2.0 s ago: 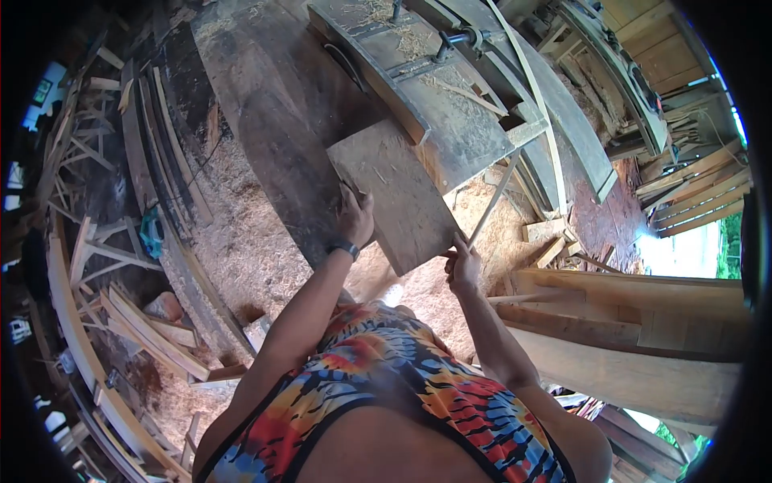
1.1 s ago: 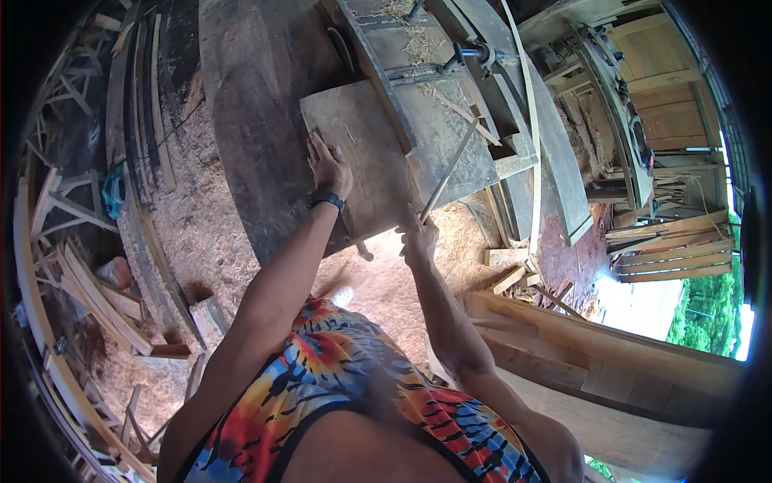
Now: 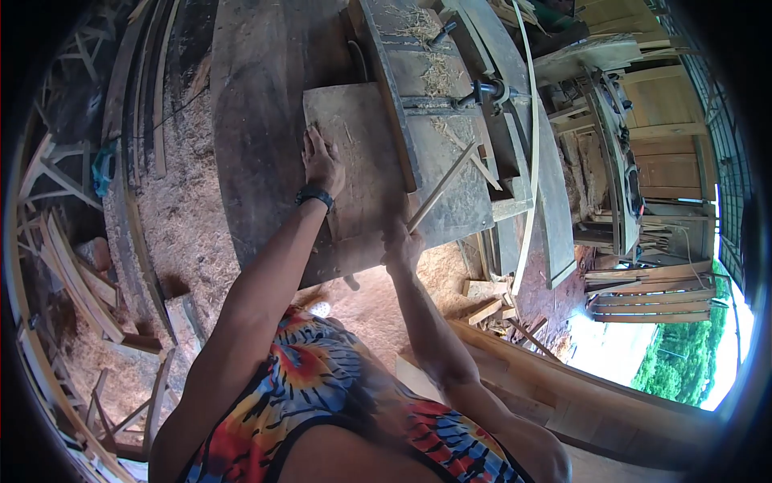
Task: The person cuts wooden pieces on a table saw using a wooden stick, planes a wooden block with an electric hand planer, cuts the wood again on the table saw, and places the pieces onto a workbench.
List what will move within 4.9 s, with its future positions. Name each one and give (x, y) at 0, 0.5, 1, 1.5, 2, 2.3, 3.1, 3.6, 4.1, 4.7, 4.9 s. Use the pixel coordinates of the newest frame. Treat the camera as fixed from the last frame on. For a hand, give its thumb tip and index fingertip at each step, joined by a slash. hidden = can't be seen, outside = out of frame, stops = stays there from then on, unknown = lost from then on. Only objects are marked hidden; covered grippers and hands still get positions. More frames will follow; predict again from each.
wide wooden board: (356, 159) (352, 141) (350, 143) (354, 148) (359, 145) (365, 143) (366, 139) (358, 129) (350, 115) (343, 98) (342, 95)
thin wooden push stick: (439, 191) (442, 176) (420, 275) (434, 269) (436, 262) (437, 258) (434, 251) (429, 246) (424, 224) (418, 199) (416, 193)
left hand: (334, 143)/(309, 127) (328, 123)/(304, 107) (330, 120)/(305, 105) (329, 119)/(304, 105) (328, 120)/(304, 105) (328, 120)/(304, 106) (328, 120)/(304, 106) (326, 113)/(303, 98) (323, 96)/(299, 83) (322, 79)/(297, 67) (321, 74)/(297, 63)
right hand: (398, 217)/(391, 226) (395, 201)/(388, 208) (438, 347)/(454, 312) (456, 326)/(457, 304) (458, 324)/(457, 296) (456, 322)/(457, 295) (451, 317)/(455, 293) (445, 308)/(447, 284) (442, 287)/(443, 261) (437, 259)/(438, 233) (436, 252)/(435, 224)

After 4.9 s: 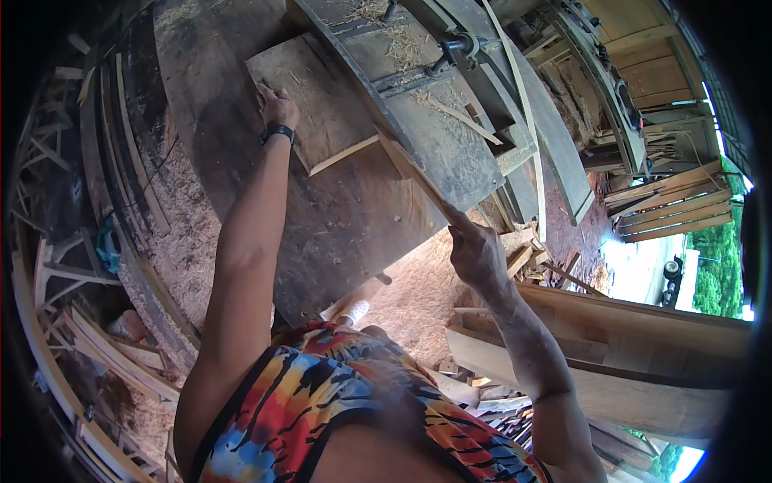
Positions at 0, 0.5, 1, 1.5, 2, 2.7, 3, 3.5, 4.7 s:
wide wooden board: (312, 103) (308, 100) (306, 88) (295, 75) (282, 61) (257, 34) (220, 26) (217, 25) (182, 46)
thin wooden push stick: (420, 179) (416, 173) (413, 159) (399, 139) (380, 114) (318, 28) outside outside (256, 151)
narrow cut wooden strip: hidden hidden hidden hidden hidden (268, 2) outside outside (223, 5)
left hand: (284, 87)/(256, 84) (317, 123)/(277, 95) (317, 146)/(306, 119) (307, 128)/(300, 103) (298, 111)/(290, 89) (256, 79)/(252, 58) (179, 67)/(179, 55) (206, 28)/(186, 30) (220, 36)/(221, 23)
right hand: (456, 231)/(447, 204) (454, 226)/(441, 195) (452, 211)/(438, 179) (440, 182)/(424, 154) (420, 155)/(409, 128) (354, 45)/(341, 30) outside outside (269, 218)/(277, 174)

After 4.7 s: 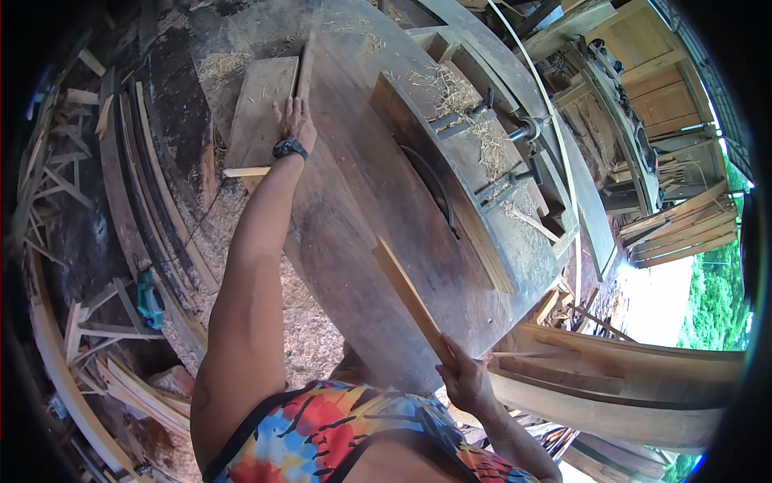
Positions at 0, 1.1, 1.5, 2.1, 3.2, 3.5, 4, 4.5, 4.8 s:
wide wooden board: (261, 116) (261, 116) (261, 116) (261, 116) (261, 116) (261, 116) (248, 121) (314, 232) (436, 355)
thin wooden push stick: (415, 304) (353, 459) (319, 459) outside (397, 468) (450, 428) (430, 400) (449, 367) (503, 358)
narrow cut wooden strip: (304, 75) outside outside outside hidden hidden hidden hidden hidden
left hand: (305, 116)/(302, 98) outside outside outside (295, 407)/(296, 406) (240, 316)/(247, 309) (213, 158)/(219, 164) (308, 278)/(313, 280) (447, 402)/(439, 391)
right hand: (442, 367)/(447, 334) (403, 461)/(402, 456) (374, 464)/(366, 457) outside outside/(408, 482) (441, 451)/(443, 451) (433, 432)/(434, 429) (445, 405)/(446, 398) (477, 392)/(471, 389)

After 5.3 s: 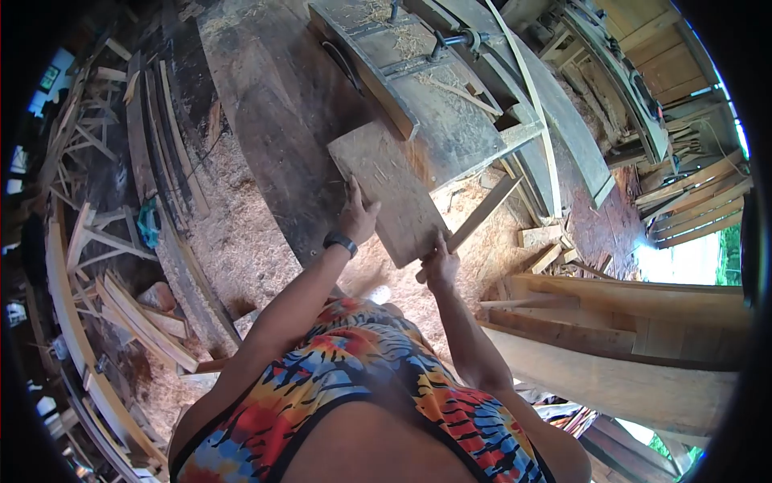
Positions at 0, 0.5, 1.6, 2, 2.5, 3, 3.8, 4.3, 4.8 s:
wide wooden board: (388, 193) (382, 153) (371, 130) (364, 124) (356, 112) (353, 107) (354, 103) (350, 102) (343, 94)
thin wooden push stick: (473, 223) (462, 179) (453, 145) (447, 138) (437, 122) (437, 128) (440, 182) (436, 171) (425, 157)
left hand: (378, 203)/(348, 176) (372, 157)/(351, 140) (358, 132)/(338, 121) (354, 126)/(334, 115) (346, 113)/(327, 104) unknown
right hand: (439, 235)/(433, 235) (430, 191)/(426, 192) (415, 164)/(412, 184) (408, 157)/(409, 175) (401, 139)/(403, 154) (402, 142)/(409, 145) (470, 238)/(468, 212) (466, 218)/(462, 192) (458, 201)/(453, 177)

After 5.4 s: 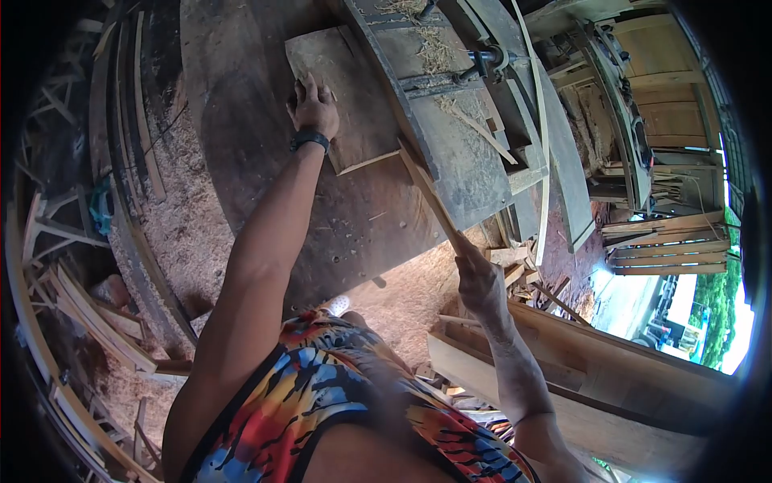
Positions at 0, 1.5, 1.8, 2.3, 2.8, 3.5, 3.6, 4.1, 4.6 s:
wide wooden board: (343, 99) (319, 59) (320, 59) (317, 51) (315, 44) (299, 20) (294, 13) outside (209, 27)
thin wooden push stick: (432, 199) (414, 139) (413, 137) (411, 130) (407, 119) (370, 43) (354, 20) outside outside
left hand: (326, 86)/(306, 72) (309, 48)/(292, 39) (307, 47)/(291, 38) unknown
right hand: (461, 258)/(460, 234) (446, 188)/(443, 162) (449, 190)/(444, 161) (445, 175)/(439, 150) (437, 165)/(432, 142) (395, 68)/(387, 52) (381, 41)/(371, 28) outside outside

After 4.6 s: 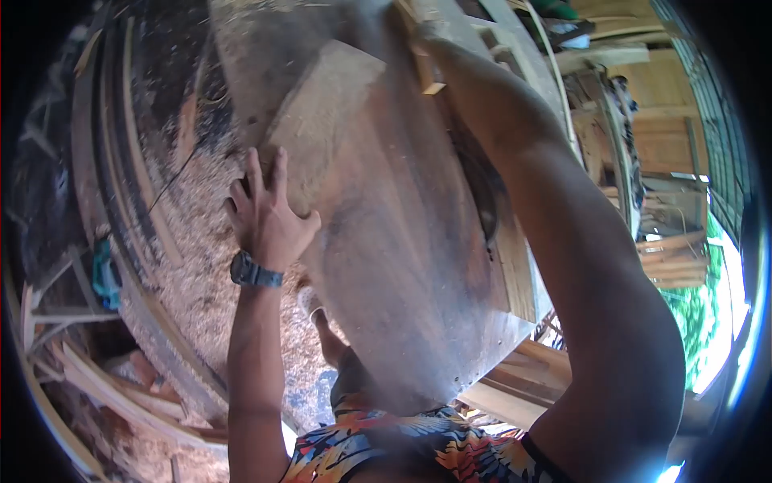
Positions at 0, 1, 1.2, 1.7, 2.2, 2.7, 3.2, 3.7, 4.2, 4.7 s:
wide wooden board: (320, 121) outside outside outside outside outside outside outside outside (162, 422)
thin wooden push stick: (408, 14) (413, 461) outside outside outside outside outside outside outside (114, 385)
narrow cut wooden strip: (419, 54) (348, 408) (342, 451) (324, 470) outside outside outside outside outside hidden
left hand: (304, 211)/(280, 146) outside outside outside outside outside outside outside outside (167, 433)/(172, 423)
right hand: (407, 27)/(411, 26) (386, 468)/(381, 464) outside outside outside outside unknown

